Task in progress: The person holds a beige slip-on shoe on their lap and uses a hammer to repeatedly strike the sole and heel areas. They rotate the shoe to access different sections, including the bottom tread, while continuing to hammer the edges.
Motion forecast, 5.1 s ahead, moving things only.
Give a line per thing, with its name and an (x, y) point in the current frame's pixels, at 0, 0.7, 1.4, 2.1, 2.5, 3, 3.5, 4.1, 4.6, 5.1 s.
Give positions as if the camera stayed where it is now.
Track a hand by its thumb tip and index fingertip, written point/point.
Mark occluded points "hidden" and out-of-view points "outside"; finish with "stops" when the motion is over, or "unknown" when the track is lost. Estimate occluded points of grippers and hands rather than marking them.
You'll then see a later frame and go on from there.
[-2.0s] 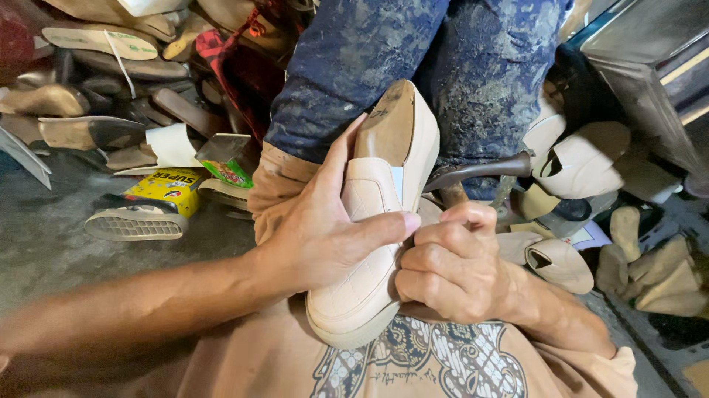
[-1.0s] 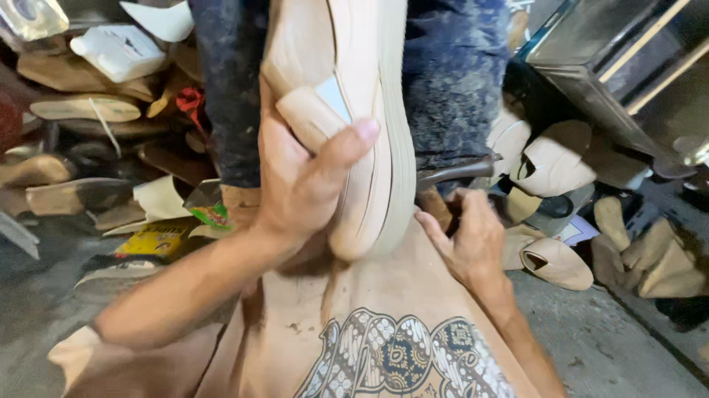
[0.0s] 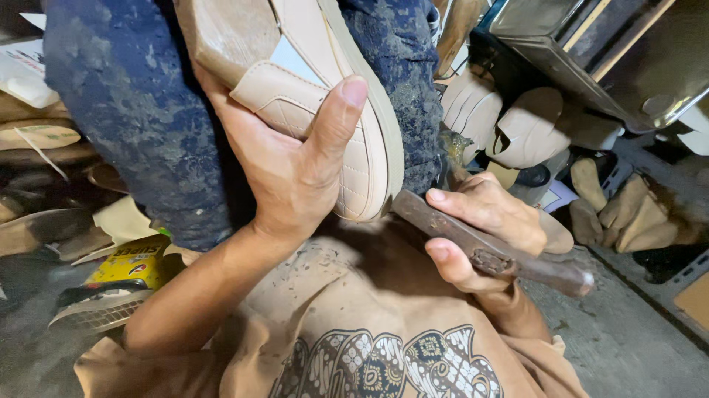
cobbler's hammer: (487, 252) (485, 237) (484, 228) (478, 197) (500, 213) (486, 225) (490, 218) (487, 191) (483, 184) (470, 202)
left hand: (352, 94)/(227, 35) (353, 98)/(226, 36) (351, 105)/(233, 51) (343, 99)/(246, 53) (343, 105)/(244, 52) (355, 92)/(217, 36) (358, 88)/(223, 25) (352, 101)/(237, 43) (337, 105)/(238, 50) (334, 110)/(249, 63)
right hand: (436, 242)/(440, 200) (431, 233)/(437, 190) (417, 218)/(424, 185) (397, 198)/(400, 171) (449, 209)/(456, 165) (436, 226)/(444, 181) (441, 220)/(449, 171) (418, 194)/(423, 160) (412, 207)/(408, 162) (415, 205)/(422, 162)

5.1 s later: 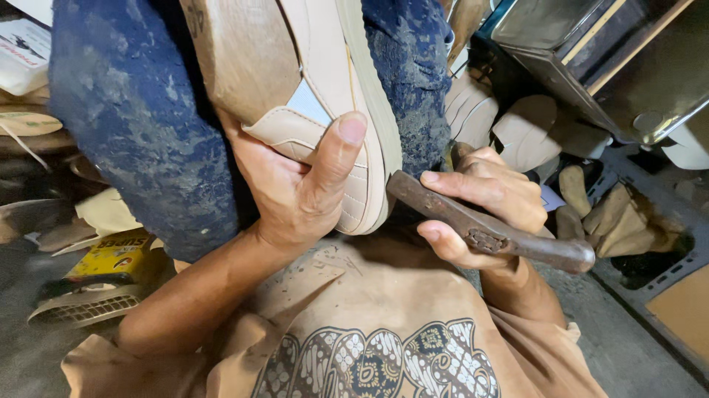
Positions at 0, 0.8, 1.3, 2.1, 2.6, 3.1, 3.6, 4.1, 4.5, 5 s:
beige slip-on shoe on a wooden last: (319, 91) (314, 93) (319, 94) (334, 99) (363, 57) (345, 81) (327, 100) (321, 91) (328, 94) (334, 90)
cobbler's hammer: (485, 232) (494, 195) (493, 218) (514, 166) (493, 218) (498, 234) (482, 246) (481, 230) (502, 170) (487, 202)
left hand: (351, 131)/(262, 76) (348, 129)/(268, 81) (348, 134)/(286, 87) (354, 96)/(264, 23) (435, 3)/outside (407, 83)/outside (344, 138)/(279, 68) (351, 144)/(293, 79) (351, 157)/(290, 85) (352, 156)/(296, 89)
right hand: (426, 228)/(434, 184) (400, 201)/(400, 173) (431, 219)/(439, 170) (442, 185)/(435, 137) (459, 217)/(457, 179) (465, 236)/(462, 195) (431, 240)/(441, 196) (424, 222)/(436, 177) (423, 193)/(419, 161) (423, 201)/(425, 161)

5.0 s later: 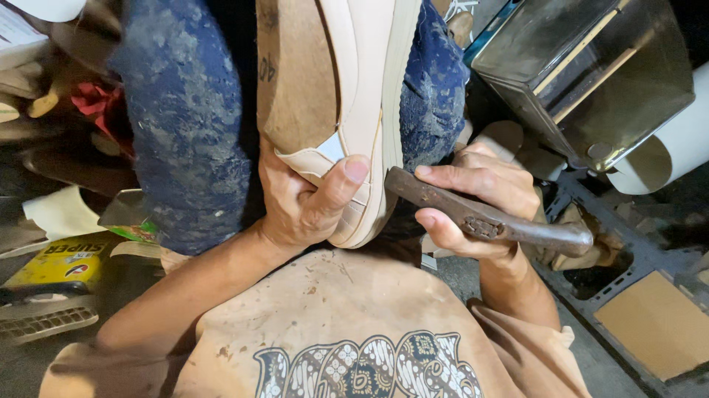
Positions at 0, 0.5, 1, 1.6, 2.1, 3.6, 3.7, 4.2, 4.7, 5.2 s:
beige slip-on shoe on a wooden last: (343, 105) (343, 103) (345, 124) (357, 146) (356, 145) (366, 153) (366, 148) (369, 149) (370, 145) (373, 144)
cobbler's hammer: (483, 219) (502, 201) (510, 210) (462, 245) (486, 189) (477, 217) (476, 216) (494, 195) (513, 152) (492, 190)
left hand: (357, 169)/(305, 101) (352, 171)/(297, 102) (355, 223)/(271, 119) (337, 116)/(306, 29) (335, 120)/(301, 33) (347, 120)/(312, 36) (345, 121)/(316, 35) (354, 119)/(324, 46) (356, 122)/(312, 44) (361, 117)/(328, 40)
right hand: (424, 215)/(425, 178) (440, 208)/(437, 166) (433, 234)/(418, 189) (410, 236)/(421, 194) (402, 202)/(398, 173) (422, 208)/(434, 158) (417, 205)/(429, 158) (430, 189)/(434, 148) (432, 154)/(432, 126) (434, 175)/(448, 128)

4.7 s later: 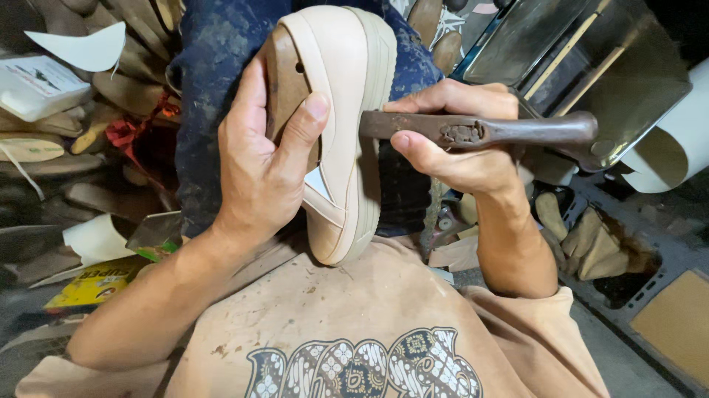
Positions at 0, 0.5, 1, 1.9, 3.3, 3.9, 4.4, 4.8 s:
beige slip-on shoe on a wooden last: (338, 130) (340, 128) (342, 126) (345, 117) (384, 104) (397, 110) (374, 110) (376, 134)
cobbler's hammer: (468, 130) (451, 164) (473, 134) (496, 100) (551, 143) (501, 209) (509, 207) (499, 214)
left hand: (319, 106)/(285, 53) (322, 102)/(297, 48) (324, 108)/(288, 50) (325, 117)/(287, 53) (373, 127)/(348, 54) (370, 82)/(361, 82) (377, 186)/(446, 55) (367, 185)/(435, 147)
right hand: (396, 137)/(397, 116) (398, 154)/(409, 115) (412, 127)/(421, 84) (423, 100)/(429, 68) (462, 151)/(457, 113) (448, 197)/(469, 149) (461, 203)/(470, 154) (448, 205)/(459, 158)

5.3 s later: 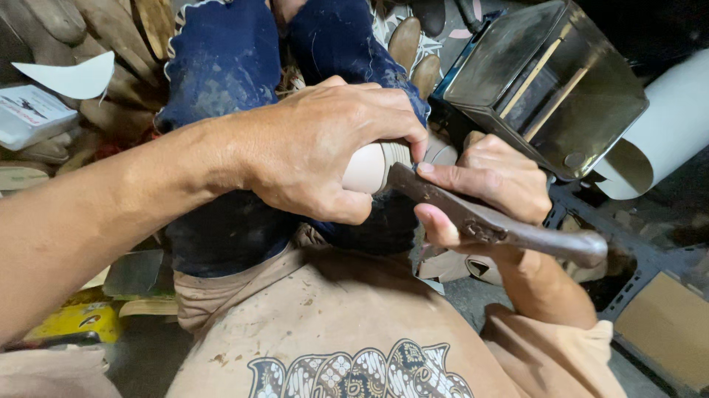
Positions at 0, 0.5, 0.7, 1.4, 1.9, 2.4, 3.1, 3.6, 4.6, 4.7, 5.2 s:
beige slip-on shoe on a wooden last: (366, 166) (371, 179) (368, 181) (367, 192) (368, 196) (363, 200) (366, 186) (365, 192) (349, 156) (350, 156) (337, 149)
cobbler's hammer: (485, 224) (540, 201) (506, 211) (515, 205) (496, 226) (509, 184) (483, 237) (492, 221) (462, 257) (462, 258) (476, 214)
left hand: (365, 212)/(418, 175) (366, 225)/(417, 180) (363, 226)/(419, 180) (371, 235)/(455, 119) (366, 239)/(460, 138) (368, 235)/(450, 130) (368, 227)/(457, 121) (366, 231)/(454, 140) (344, 195)/(332, 199) (348, 184)/(337, 194) (341, 188)/(323, 199)
right hand: (424, 210)/(428, 177) (478, 210)/(469, 161) (452, 217)/(448, 170) (450, 219)/(439, 176) (440, 233)/(437, 190) (421, 212)/(416, 181) (421, 227)/(424, 194) (424, 224)/(422, 187) (422, 255)/(428, 215) (422, 252)/(432, 209) (418, 221)/(413, 193)

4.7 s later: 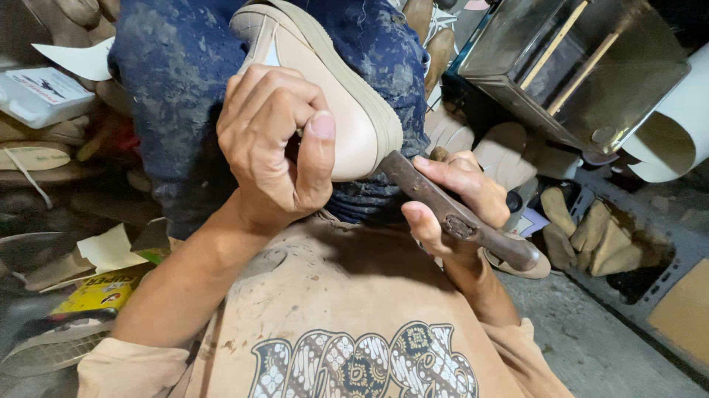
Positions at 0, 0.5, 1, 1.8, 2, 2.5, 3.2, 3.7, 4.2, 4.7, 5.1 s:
beige slip-on shoe on a wooden last: (323, 94) (312, 91) (303, 79) (300, 84) (297, 87) (305, 90) (312, 88) (309, 86) (309, 88) (311, 86) (319, 88)
cobbler's hammer: (458, 219) (473, 172) (447, 205) (443, 167) (436, 179) (476, 184) (447, 170) (437, 179) (437, 173) (447, 159) (449, 148)
left hand: (319, 121)/(314, 140) (315, 130)/(302, 149) (280, 80)/(282, 60) (279, 76)/(267, 82) (280, 82)/(268, 87) (294, 99)/(275, 61) (299, 91)/(281, 50) (297, 102)/(270, 43) (301, 111)/(264, 43) (306, 118)/(258, 38) (314, 124)/(267, 45)
right hand: (414, 213)/(426, 169) (410, 181)/(406, 153) (399, 202)/(406, 161) (384, 172)/(381, 144) (383, 177)/(387, 144) (423, 190)/(417, 149) (383, 174)/(381, 150) (380, 179)/(382, 150) (382, 174)/(382, 144) (389, 166)/(387, 135) (379, 153)/(379, 131)

